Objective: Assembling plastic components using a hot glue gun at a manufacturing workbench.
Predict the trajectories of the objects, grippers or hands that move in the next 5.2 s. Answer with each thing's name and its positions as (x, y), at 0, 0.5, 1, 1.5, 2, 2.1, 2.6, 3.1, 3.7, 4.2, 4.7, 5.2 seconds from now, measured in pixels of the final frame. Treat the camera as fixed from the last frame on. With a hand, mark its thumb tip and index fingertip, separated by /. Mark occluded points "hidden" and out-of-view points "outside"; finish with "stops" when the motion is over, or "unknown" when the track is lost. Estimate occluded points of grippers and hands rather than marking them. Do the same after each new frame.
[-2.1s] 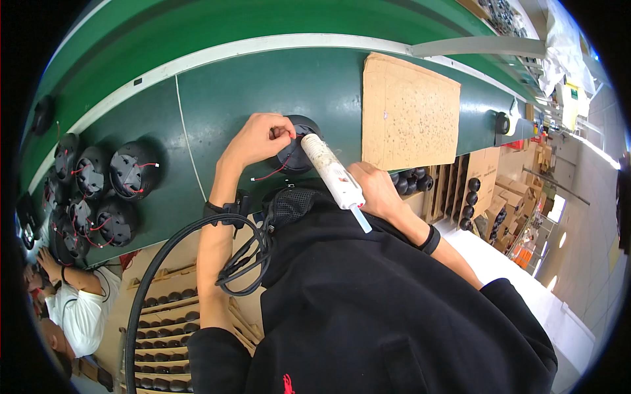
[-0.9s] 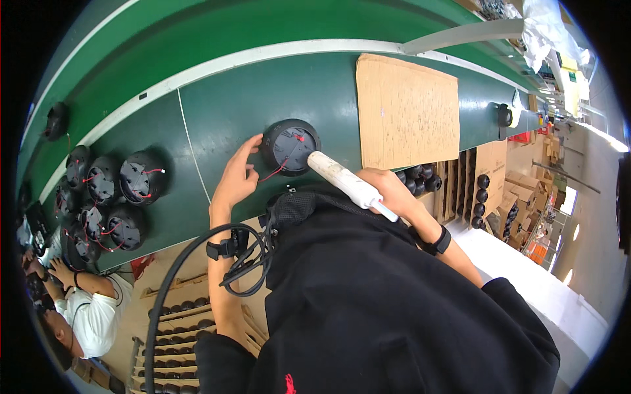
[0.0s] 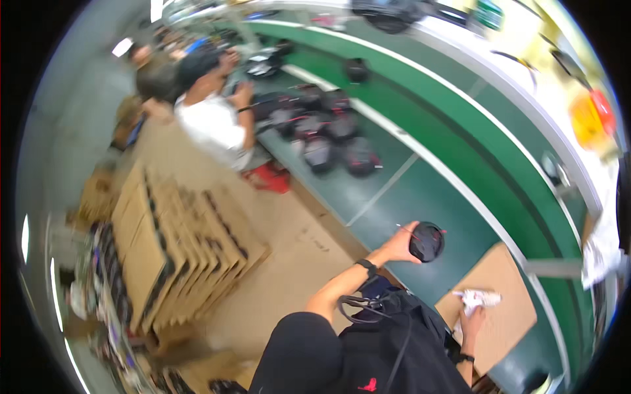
black round plastic shell with red wires: (426, 241) (254, 291) (158, 274) (127, 231) (116, 204) (114, 205) (111, 215) (111, 215) (111, 215) hidden hidden hidden
left hand: (418, 261)/(419, 222) (274, 291)/(250, 286) (186, 283)/(166, 270) (159, 260)/(149, 258) (169, 270)/(164, 273) (169, 270)/(164, 272) (169, 271)/(168, 274) (167, 270)/(165, 273) (165, 259)/(160, 254) (172, 260)/(164, 257) (296, 289)/(298, 286) (351, 229)/(347, 225)
right hand: (462, 310)/(477, 305) (471, 304)/(480, 301) (283, 257)/(281, 226) (152, 235)/(142, 215) (126, 211)/(122, 195) (124, 212)/(120, 196) (121, 219)/(118, 208) (142, 223)/(137, 221) (270, 221)/(276, 217) (369, 331)/(368, 330) (401, 335)/(396, 333) (431, 309)/(431, 317)

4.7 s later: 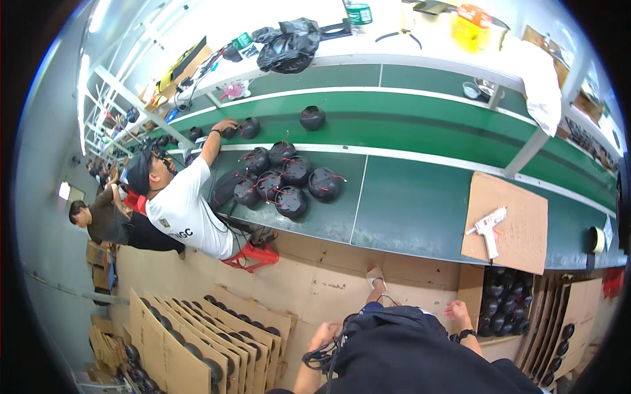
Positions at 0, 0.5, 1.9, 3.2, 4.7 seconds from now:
left hand: (340, 328)/(339, 325) (352, 249)/(346, 249) (358, 229)/(356, 254) stops
right hand: (452, 303)/(447, 305) (460, 264)/(464, 269) (450, 258)/(456, 267) (453, 258)/(461, 266) (454, 258)/(461, 265)

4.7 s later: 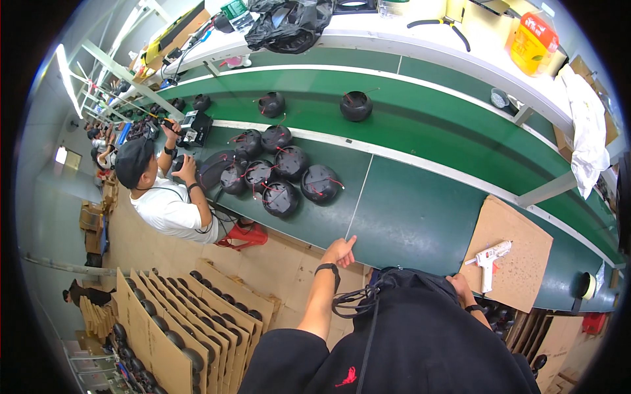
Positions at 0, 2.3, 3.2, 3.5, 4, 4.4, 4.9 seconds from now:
white hot glue gun: (490, 260) (490, 260) (490, 260) (488, 259) (496, 255) (505, 263) (515, 250)
black round plastic shell with red wires: (356, 105) (356, 105) (356, 105) (356, 105) (356, 105) (356, 105) (448, 109)
left hand: (355, 236)/(351, 260) (355, 236)/(350, 260) (352, 235)/(347, 260) (354, 243)/(348, 264) (392, 149)/(393, 149) (392, 120)/(373, 125) (384, 120)/(373, 122)
right hand: (447, 278)/(452, 287) (447, 278)/(452, 288) (490, 284)/(502, 281) (477, 283)/(494, 275) (486, 279)/(495, 280) (491, 288)/(497, 285) (498, 276)/(494, 276)

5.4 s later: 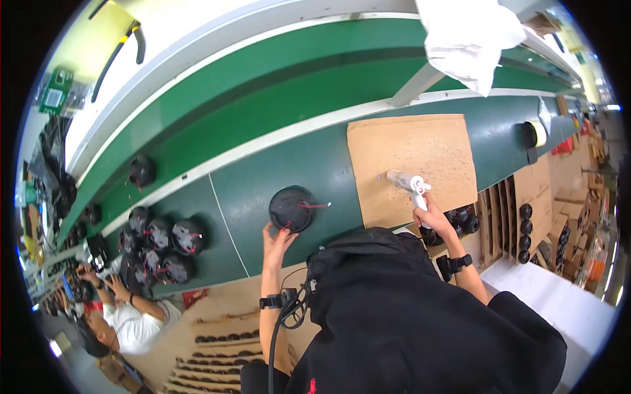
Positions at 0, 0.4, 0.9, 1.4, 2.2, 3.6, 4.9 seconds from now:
white hot glue gun: (410, 185) (407, 185) (385, 221) (345, 249) (330, 249) (333, 248) (333, 240)
black round plastic shell with red wires: (292, 209) (297, 214) (301, 223) (308, 216) (308, 217) (305, 218) (311, 215)
left hand: (286, 230)/(273, 222) (288, 224)/(275, 206) (297, 226)/(286, 208) (299, 227)/(297, 214) (308, 204)/(313, 201) (297, 207)/(303, 198) (330, 197)/(331, 196)
right hand: (415, 210)/(412, 203) (405, 206)/(405, 199) (386, 239)/(387, 227) (365, 266)/(365, 249) (348, 262)/(350, 249) (352, 262)/(354, 250) (349, 257)/(356, 246)

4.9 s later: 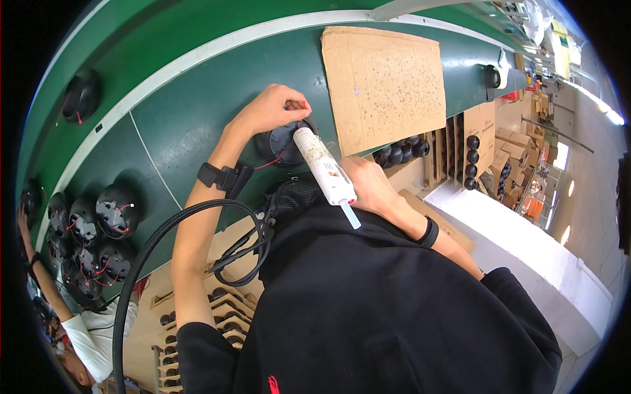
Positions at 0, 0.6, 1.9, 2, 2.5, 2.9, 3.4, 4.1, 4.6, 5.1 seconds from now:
white hot glue gun: (324, 167) (332, 165) (394, 146) (388, 145) (345, 163) (309, 185) (295, 193) (302, 190) (304, 187) (311, 191)
black round plastic shell with red wires: (286, 138) (287, 138) (318, 123) stops
black round plastic shell with red wires: (82, 96) (82, 96) (90, 67) (89, 71) (238, 151) (249, 158) (256, 152) (251, 150) (250, 152) (254, 155)
left hand: (307, 113)/(307, 112) (287, 121)/(288, 119) (114, 61)/(74, 80) (116, 68)/(80, 83) (257, 165)/(228, 149) (247, 172)/(244, 164) (257, 129)/(258, 122) (237, 148)/(238, 142) (233, 157)/(230, 149) (251, 197)/(246, 194)
right hand: (337, 188)/(344, 173) (341, 189)/(349, 175) (390, 177)/(384, 163) (384, 171)/(382, 162) (357, 185)/(355, 166) (330, 202)/(324, 180) (327, 201)/(317, 186) (325, 201)/(328, 186) (325, 200)/(322, 183) (328, 208)/(327, 187)

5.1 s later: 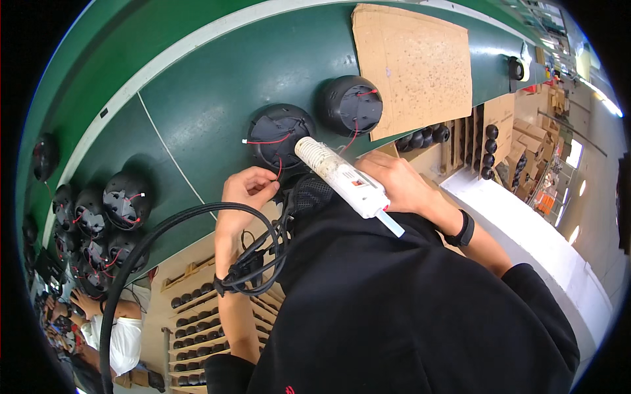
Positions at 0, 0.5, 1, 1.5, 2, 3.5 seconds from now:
white hot glue gun: (343, 178) (326, 188) (323, 186) (329, 182) (337, 178) (424, 85)
black round plastic shell with red wires: (352, 105) (352, 105) (352, 105) (352, 105) (352, 105) (357, 119)
black round plastic shell with red wires: (281, 137) (283, 135) (285, 134) (284, 134) (282, 136) (259, 232)
left hand: (275, 182)/(269, 178) (268, 129)/(261, 129) (267, 130)/(260, 128) (256, 157)/(244, 157) (253, 164)/(242, 165) (290, 235)/(238, 253)
right hand: (361, 197)/(360, 174) (354, 192)/(347, 174) (348, 190)/(345, 172) (350, 194)/(350, 173) (357, 196)/(352, 172) (358, 127)/(355, 74)

